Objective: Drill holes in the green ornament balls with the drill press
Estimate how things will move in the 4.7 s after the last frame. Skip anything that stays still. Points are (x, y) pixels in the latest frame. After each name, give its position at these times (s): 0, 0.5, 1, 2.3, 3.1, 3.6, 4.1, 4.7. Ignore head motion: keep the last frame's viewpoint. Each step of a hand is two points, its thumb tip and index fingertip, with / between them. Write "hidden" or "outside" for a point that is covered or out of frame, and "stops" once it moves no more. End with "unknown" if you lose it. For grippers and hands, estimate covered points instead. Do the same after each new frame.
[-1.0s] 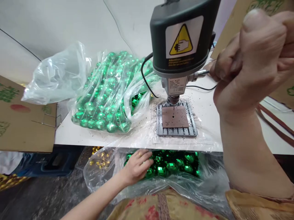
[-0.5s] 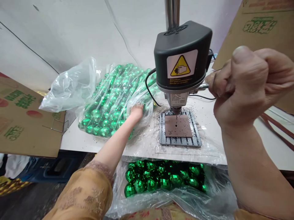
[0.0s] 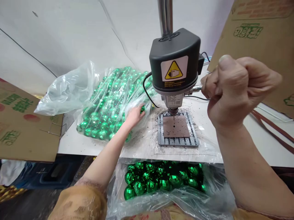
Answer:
green faceted ornament ball: (142, 109) (161, 123) (168, 121) (174, 124) (174, 124) (174, 124) (175, 124) (160, 187)
left hand: (145, 111)/(146, 105) (164, 122)/(160, 114) (170, 124)/(168, 115) (180, 128)/(176, 117) (180, 129)/(174, 118) (180, 129)/(174, 118) (180, 129)/(174, 117) (159, 197)/(166, 181)
right hand: (222, 60)/(222, 93) (222, 60)/(225, 93) (224, 59)/(226, 93) (223, 61)/(229, 95) (223, 90)/(229, 111) (209, 101)/(227, 118) (220, 63)/(226, 94) (234, 32)/(226, 76)

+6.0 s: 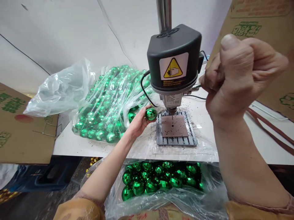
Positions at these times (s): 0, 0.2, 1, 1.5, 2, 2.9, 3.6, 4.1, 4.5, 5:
drill press feed lever: (199, 86) (200, 86) (202, 86) (202, 86) (199, 89) (199, 92) (198, 88) (196, 90) (197, 89) (201, 87)
green faceted ornament ball: (151, 114) (159, 118) (170, 119) (173, 123) (173, 123) (173, 123) (168, 127) (161, 179) hidden hidden
green faceted ornament ball: (132, 117) (132, 117) (132, 117) (132, 117) (132, 117) (132, 117) (132, 117) (132, 117) (133, 117) (140, 117)
left hand: (147, 108)/(152, 105) (158, 115)/(158, 109) (173, 122)/(170, 113) (177, 129)/(172, 117) (177, 129)/(172, 117) (178, 128)/(172, 117) (173, 134)/(167, 123) (163, 190)/(170, 175) (133, 121)/(137, 115) (143, 118)/(143, 113)
right hand: (223, 40)/(219, 78) (223, 39)/(222, 79) (227, 41)/(226, 81) (225, 46)/(227, 84) (219, 80)/(230, 108) (209, 103)/(227, 118) (223, 47)/(230, 82) (226, 47)/(227, 81) (225, 52)/(224, 86) (226, 51)/(225, 89)

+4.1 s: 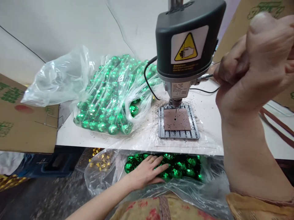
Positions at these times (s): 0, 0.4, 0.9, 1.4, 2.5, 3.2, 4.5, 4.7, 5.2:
drill press feed lever: (209, 76) (211, 75) (215, 72) (217, 70) (225, 68) (214, 75) (213, 75) (212, 76) (209, 76)
green faceted ornament ball: (134, 111) (134, 109) (141, 109) (164, 115) (177, 115) (176, 116) (171, 130) (164, 159) hidden
left hand: (163, 179)/(171, 166) (134, 114)/(139, 108) (144, 111)/(144, 106) (166, 118)/(162, 109) (182, 121)/(177, 110) (181, 122)/(175, 110) (176, 134)/(169, 125) (167, 162)/(166, 151) (145, 144)/(151, 139)
right hand: (259, 15)/(248, 64) (253, 24)/(244, 70) (256, 23)/(245, 73) (256, 22)/(244, 73) (268, 13)/(249, 73) (238, 64)/(238, 99) (255, 21)/(253, 68) (253, 26)/(251, 70) (255, 30)/(246, 76)

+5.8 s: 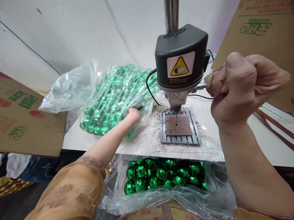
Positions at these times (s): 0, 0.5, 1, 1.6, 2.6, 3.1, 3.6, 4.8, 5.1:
green faceted ornament ball: hidden (149, 112) (169, 116) (175, 118) (177, 121) (177, 121) (177, 121) (150, 175) hidden
left hand: (141, 117)/(140, 115) (152, 115)/(149, 108) (168, 115)/(166, 110) (176, 119)/(172, 111) (181, 126)/(176, 116) (181, 127)/(176, 116) (181, 126)/(176, 116) (153, 184)/(157, 174) (152, 171)/(158, 164)
right hand: (229, 58)/(227, 92) (231, 58)/(227, 93) (230, 61)/(232, 93) (238, 60)/(235, 93) (227, 65)/(232, 97) (222, 80)/(234, 107) (217, 94)/(233, 114) (242, 47)/(235, 78) (231, 50)/(230, 80)

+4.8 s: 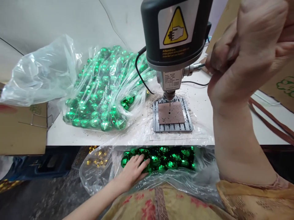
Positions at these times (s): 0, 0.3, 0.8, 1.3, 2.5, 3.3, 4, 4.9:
drill press feed lever: (202, 65) (199, 66) (201, 62) (203, 62) (209, 59) (210, 58) (207, 60) (203, 68)
green faceted ornament ball: hidden hidden hidden (134, 98) (164, 106) (168, 108) (169, 109) (170, 110)
left hand: (147, 171)/(150, 162) (146, 160)/(151, 153) (133, 100)/(133, 98) (139, 99)/(137, 94) (166, 109)/(161, 101) (171, 113)/(166, 103) (175, 114)/(167, 105) (174, 114)/(168, 105)

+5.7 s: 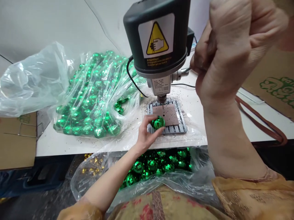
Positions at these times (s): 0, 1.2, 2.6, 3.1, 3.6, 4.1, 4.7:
left hand: (164, 129)/(159, 120) (124, 111)/(125, 111) (165, 115)/(162, 106) (169, 118)/(163, 107) stops
right hand: outside/(222, 43) (215, 10)/(208, 59) (219, 3)/(214, 64) (218, 8)/(213, 66) (209, 57)/(214, 92) (201, 78)/(216, 100) (200, 81)/(210, 104)

